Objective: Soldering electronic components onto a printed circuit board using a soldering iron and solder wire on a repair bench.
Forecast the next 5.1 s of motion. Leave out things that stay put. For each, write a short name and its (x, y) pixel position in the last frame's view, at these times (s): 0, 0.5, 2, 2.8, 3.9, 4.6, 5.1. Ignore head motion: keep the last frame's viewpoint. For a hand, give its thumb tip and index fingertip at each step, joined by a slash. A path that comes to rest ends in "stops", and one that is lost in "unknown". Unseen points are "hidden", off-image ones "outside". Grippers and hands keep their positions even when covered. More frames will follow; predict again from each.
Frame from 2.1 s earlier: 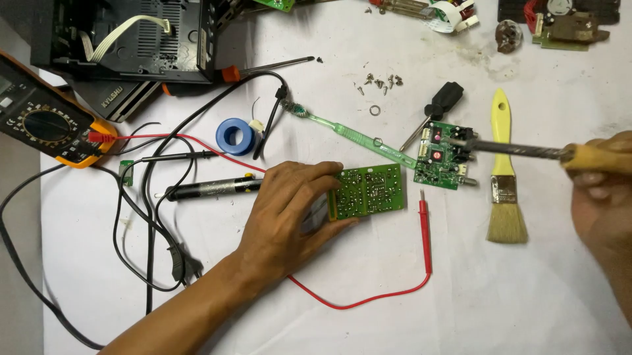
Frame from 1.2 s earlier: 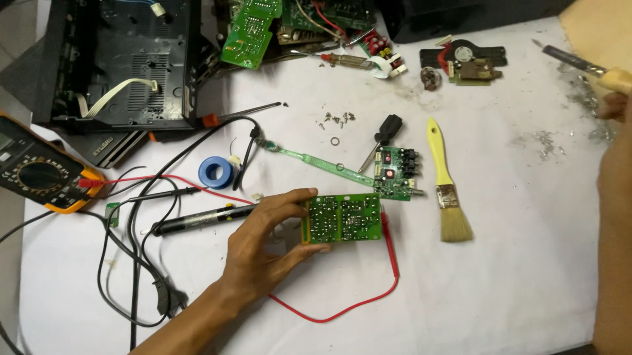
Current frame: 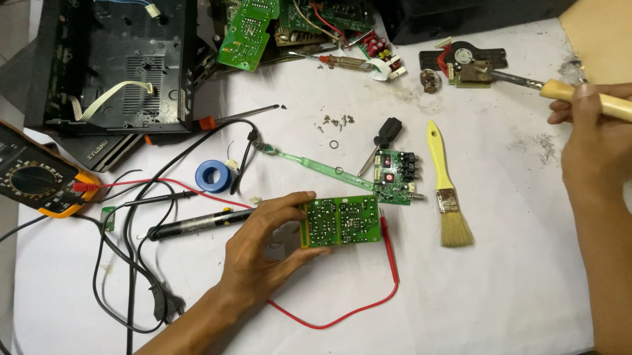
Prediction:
green rectangular circuit board with yellow edge strip: (341, 221) (322, 201) (322, 203) (325, 205) (327, 202) stops
soldering iron with wooden handle: (556, 90) (520, 125) (494, 143) hidden (460, 204) (443, 229) (441, 229)
left hand: (329, 253)/(303, 217) (314, 236)/(276, 196) (314, 236)/(270, 193) (316, 238)/(272, 192) (318, 221)/(291, 204) (325, 232)/(298, 213) (325, 231)/(296, 215)
right hand: (589, 84)/(586, 89) (551, 142)/(554, 150) (536, 157)/(523, 154) unknown

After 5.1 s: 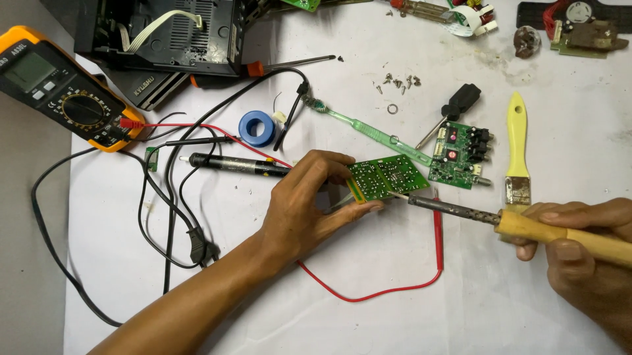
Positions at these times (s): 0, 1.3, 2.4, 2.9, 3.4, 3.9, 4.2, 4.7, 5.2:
soldering iron with wooden handle: (508, 223) (507, 222) (506, 223) (507, 224) (513, 219) (525, 211) (509, 224) (501, 231) (497, 233)
left hand: (376, 205)/(346, 184) (377, 207)/(347, 181) (377, 207)/(347, 181) (376, 207)/(347, 182) (378, 209)/(348, 182) (377, 207)/(349, 180) (378, 210)/(353, 181) (376, 212)/(360, 183) (374, 211)/(358, 186)
right hand: (565, 236)/(548, 220) (558, 239)/(531, 241) (561, 228)/(548, 219) (562, 232)/(548, 219) (561, 223)/(536, 238) (583, 226)/(547, 220) (564, 235)/(556, 221) (552, 247)/(549, 229) (544, 245)/(541, 230)

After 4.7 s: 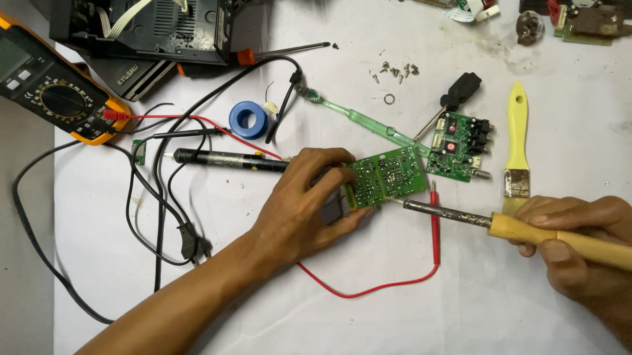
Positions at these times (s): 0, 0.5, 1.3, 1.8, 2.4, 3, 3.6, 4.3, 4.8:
soldering iron with wooden handle: (500, 225) (496, 227) (492, 225) (492, 225) (514, 220) (509, 221) stops
right hand: (552, 241)/(549, 223) (544, 240)/(541, 225) (540, 239)/(541, 222) (542, 237)/(540, 221) (568, 231)/(549, 217) (563, 232)/(548, 218) (559, 234)/(544, 218) stops

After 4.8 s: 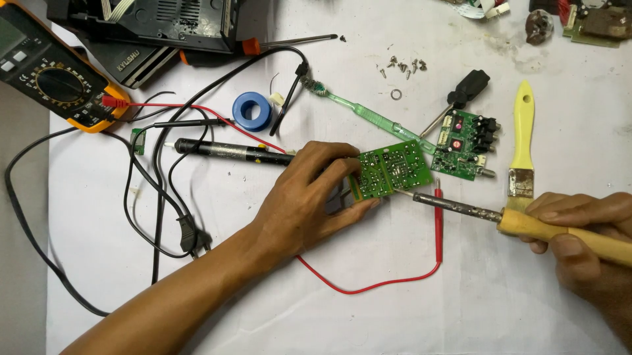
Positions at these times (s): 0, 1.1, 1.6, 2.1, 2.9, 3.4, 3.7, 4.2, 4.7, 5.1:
soldering iron with wooden handle: (511, 221) (508, 228) (517, 226) (505, 223) (502, 222) (502, 222) (502, 222) (499, 225) (526, 212) (549, 206)
right hand: (562, 230)/(548, 217) (557, 249)/(544, 229) (576, 249)/(555, 228) (554, 241)/(540, 221) (551, 245)/(540, 220) (552, 246)/(542, 220) (554, 249)/(544, 222) (548, 244)/(544, 228) (585, 230)/(558, 224) (625, 237)/(600, 211)

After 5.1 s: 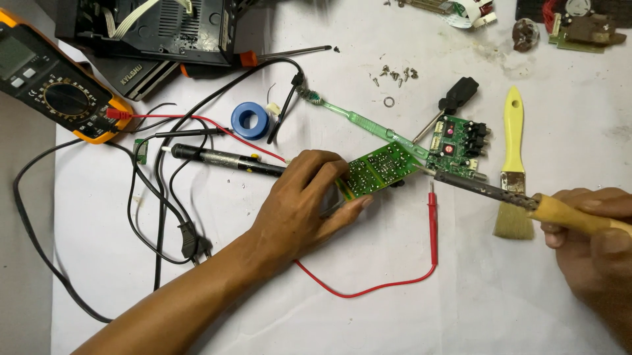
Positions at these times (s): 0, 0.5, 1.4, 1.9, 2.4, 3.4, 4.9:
soldering iron with wooden handle: (540, 207) (544, 202) (545, 199) (545, 196) (538, 198) (524, 208) (524, 213)
right hand: (613, 237)/(590, 211) (622, 226)/(591, 203) (623, 215)/(596, 200) (617, 211)/(589, 194) (611, 225)/(581, 192) (599, 243)/(569, 205) (600, 248)/(572, 213)

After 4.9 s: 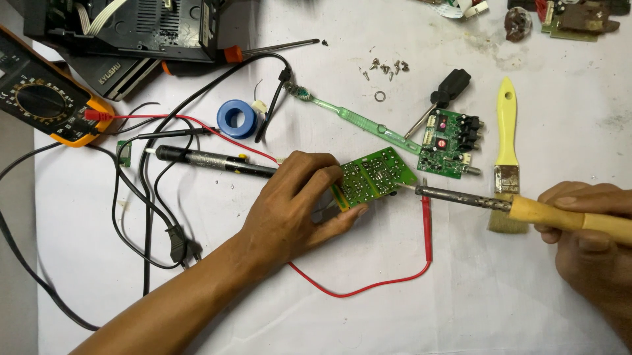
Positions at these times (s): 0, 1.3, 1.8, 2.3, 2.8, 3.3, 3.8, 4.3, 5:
right hand: (596, 243)/(568, 207) (591, 239)/(566, 206) (592, 241)/(565, 208) (586, 229)/(560, 206) (598, 231)/(569, 202) (588, 234)/(562, 202) (587, 230)/(557, 204) (579, 224)/(558, 209) (574, 229)/(557, 212)

